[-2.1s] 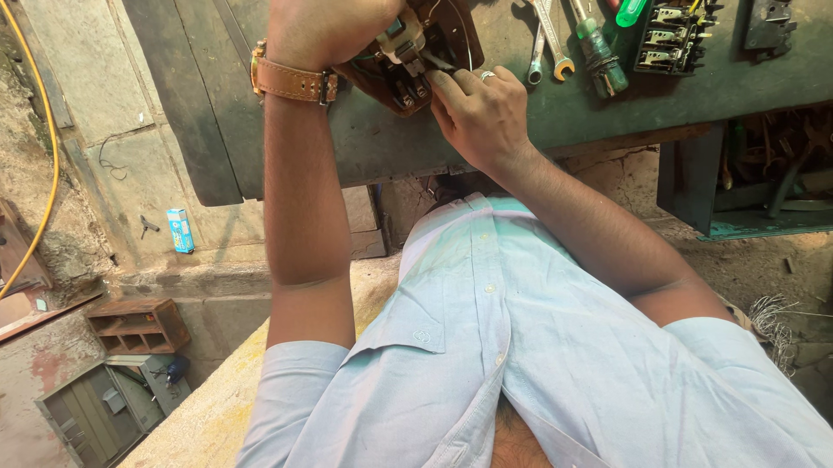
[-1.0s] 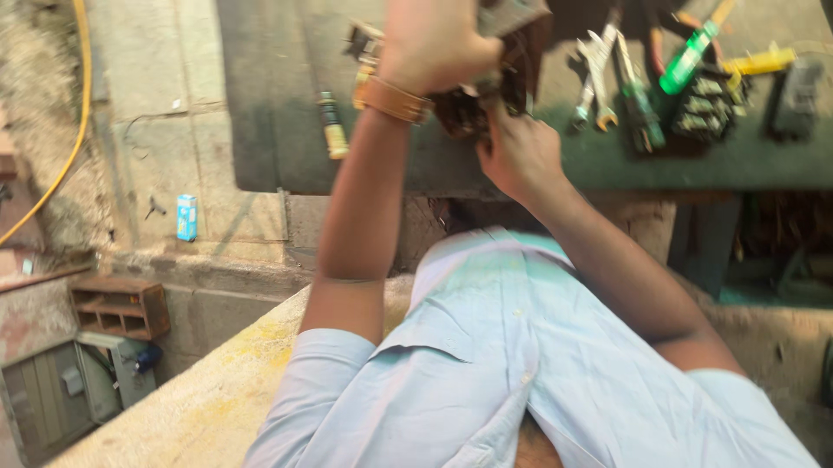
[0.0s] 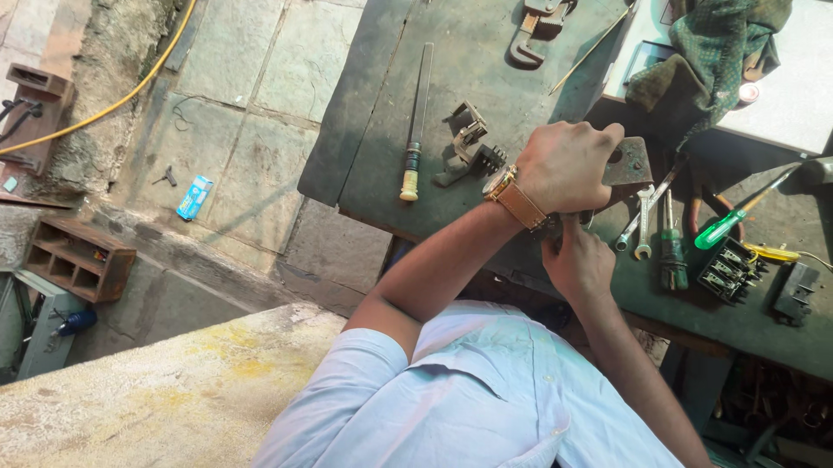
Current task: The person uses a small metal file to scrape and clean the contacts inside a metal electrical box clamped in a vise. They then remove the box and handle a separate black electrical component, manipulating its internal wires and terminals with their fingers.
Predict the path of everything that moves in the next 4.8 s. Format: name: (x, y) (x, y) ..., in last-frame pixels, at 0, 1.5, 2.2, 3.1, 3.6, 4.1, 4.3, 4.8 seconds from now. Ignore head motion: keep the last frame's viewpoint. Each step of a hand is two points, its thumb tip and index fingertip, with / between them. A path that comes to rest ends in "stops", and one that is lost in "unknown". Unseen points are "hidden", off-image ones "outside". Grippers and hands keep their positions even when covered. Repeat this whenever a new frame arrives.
left hand: (598, 184)/(598, 150) (646, 207)/(599, 167) (642, 209)/(597, 167) (649, 200)/(605, 155) stops
right hand: (548, 240)/(566, 208) (545, 248)/(557, 217) (547, 247)/(554, 224) (536, 244)/(562, 213) stops

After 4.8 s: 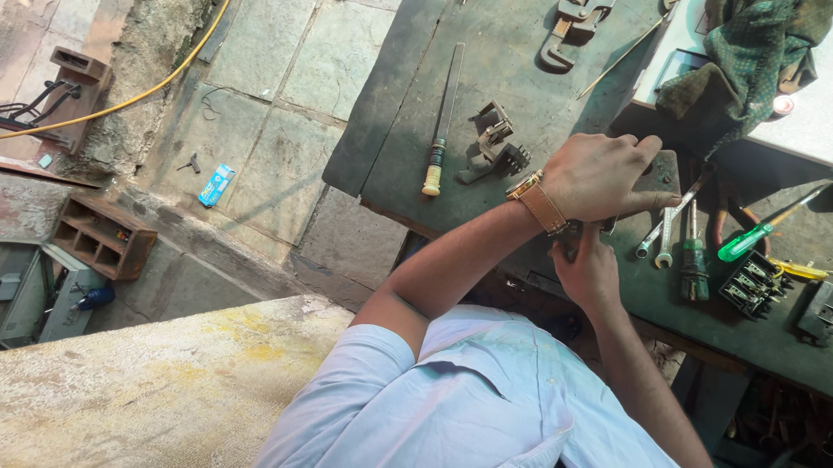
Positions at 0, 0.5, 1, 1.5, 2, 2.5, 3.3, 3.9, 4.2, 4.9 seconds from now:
left hand: (679, 206)/(635, 160) (680, 206)/(634, 160) (680, 205)/(634, 160) (668, 214)/(631, 156) stops

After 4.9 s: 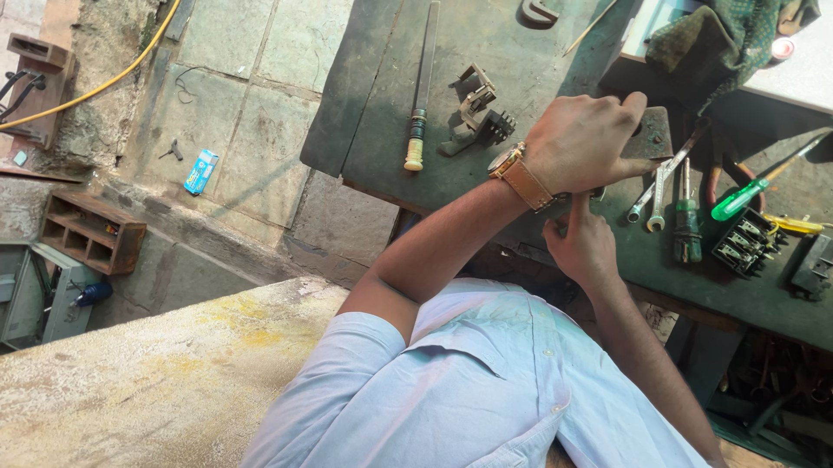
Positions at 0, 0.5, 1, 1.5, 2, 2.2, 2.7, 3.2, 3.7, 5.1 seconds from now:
rusty metal electrical box: (621, 153) (623, 153) (622, 150) (623, 151) (621, 151) (622, 152) (623, 152) (623, 152) (624, 156) (599, 162)
left hand: (655, 173)/(617, 124) (657, 170)/(620, 116) (659, 170)/(619, 118) (659, 169)/(620, 118) (659, 171)/(616, 121) (659, 172)/(616, 121) (659, 170)/(617, 121) (658, 170)/(618, 118) (656, 169)/(622, 120) (614, 167)/(588, 128)
right hand: (550, 223)/(577, 182) (548, 219)/(573, 184) (552, 223)/(577, 180) (551, 224)/(580, 181) (551, 224)/(580, 175) (550, 220)/(576, 180) (552, 220)/(579, 180) (554, 222)/(579, 178) (557, 222)/(579, 180) (539, 226)/(560, 181)

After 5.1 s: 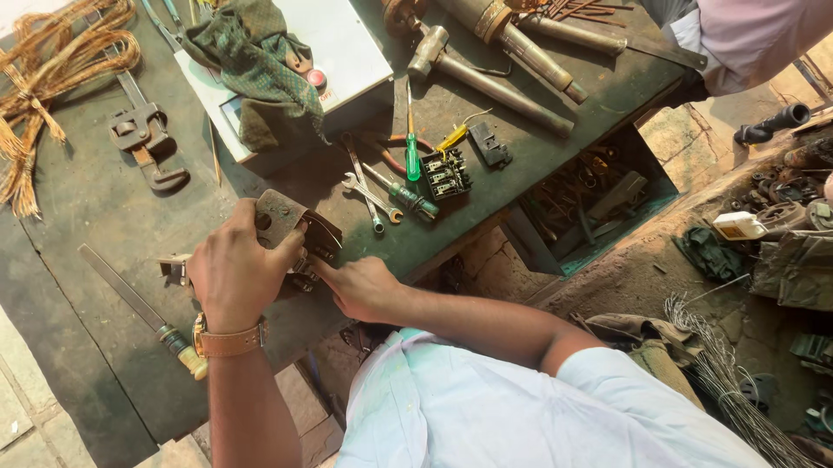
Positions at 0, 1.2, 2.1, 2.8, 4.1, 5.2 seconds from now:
rusty metal electrical box: (292, 239) (277, 254) (272, 255) (271, 259) (268, 259) (237, 263)
small grey piece of emery paper: hidden (317, 242) (319, 240) (313, 242) (336, 220) (424, 202)
left hand: (302, 234)/(258, 230) (284, 241)/(236, 244) (278, 245)/(232, 253) (276, 247)/(230, 253) (276, 258)/(227, 249) (183, 435)/(161, 420)
right hand: (337, 293)/(313, 254) (317, 277)/(312, 269) (319, 271)/(309, 265) (317, 273)/(304, 259) (342, 237)/(340, 229) (428, 200)/(430, 202)

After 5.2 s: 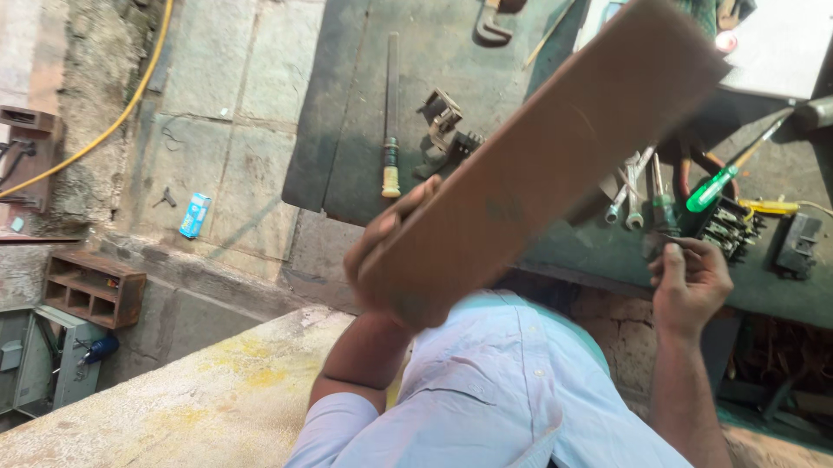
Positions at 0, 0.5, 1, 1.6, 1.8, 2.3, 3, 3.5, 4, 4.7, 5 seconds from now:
rusty metal electrical box: (534, 162) (504, 195) (505, 180) stops
black contactor block with yellow wire: (729, 227) (729, 227) (729, 227) (776, 280) (772, 290) (683, 281) (605, 255) (562, 257) (623, 280) (664, 282) (662, 273)
small grey piece of emery paper: (666, 243) (664, 265) (792, 254) (816, 243) (827, 238) (802, 236) (690, 269) (619, 236) (666, 255) (694, 259) (701, 252)
left hand: (399, 248)/(401, 226) (451, 212)/(444, 194) (507, 229)/(465, 187) (662, 269)/(663, 245) (674, 255)/(681, 263) (662, 241)/(699, 256) (579, 214)/(615, 220) (547, 222)/(595, 237) (606, 256)/(642, 251) (651, 269)/(676, 262) (650, 270)/(673, 255)
right hand: (672, 245)/(671, 247) (687, 263)/(691, 271) (774, 271)/(797, 251) (753, 315)/(832, 239) (745, 326)/(832, 245) (758, 313)/(807, 250) (715, 261)/(716, 257) (626, 247)/(646, 238) (674, 270)/(687, 262) (703, 279)/(718, 270) (711, 267)/(715, 253)

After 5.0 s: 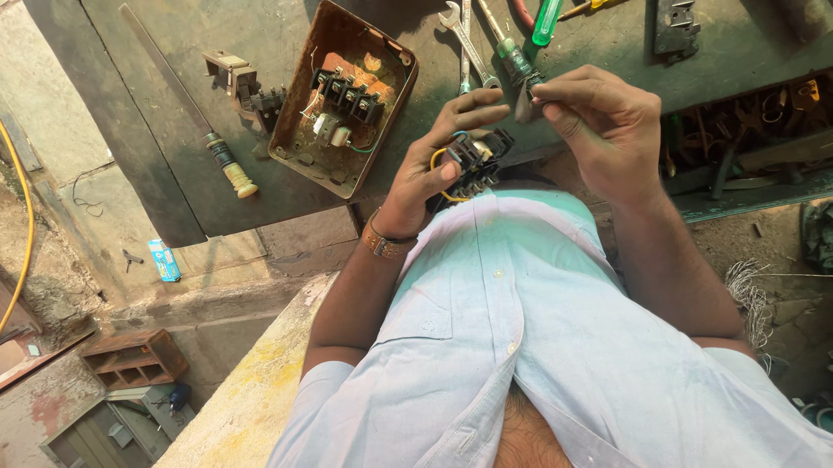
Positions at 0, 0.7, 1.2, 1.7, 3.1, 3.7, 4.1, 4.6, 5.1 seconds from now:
black contactor block with yellow wire: (474, 162) (460, 162) (461, 150) (456, 147) (459, 164) (466, 161) (462, 153) (474, 158) (491, 156)
small grey piece of emery paper: (527, 101) (535, 143) (512, 158) (496, 158) (502, 166) (500, 168) (527, 150) (541, 151) (564, 156)
left hand: (452, 173)/(501, 121) (410, 128)/(480, 105) (442, 143)/(466, 107) (474, 151)/(453, 90) (479, 172)/(446, 132) (483, 169)/(453, 127) (478, 162)/(450, 130) (491, 165)/(464, 129) (505, 165)/(481, 127)
right hand: (543, 112)/(539, 96) (539, 123)/(540, 105) (520, 157)/(511, 144) (515, 175)/(495, 146) (499, 160)/(504, 162) (501, 158)/(503, 152) (545, 147)/(549, 131) (551, 162)/(560, 139) (567, 163)/(575, 138)

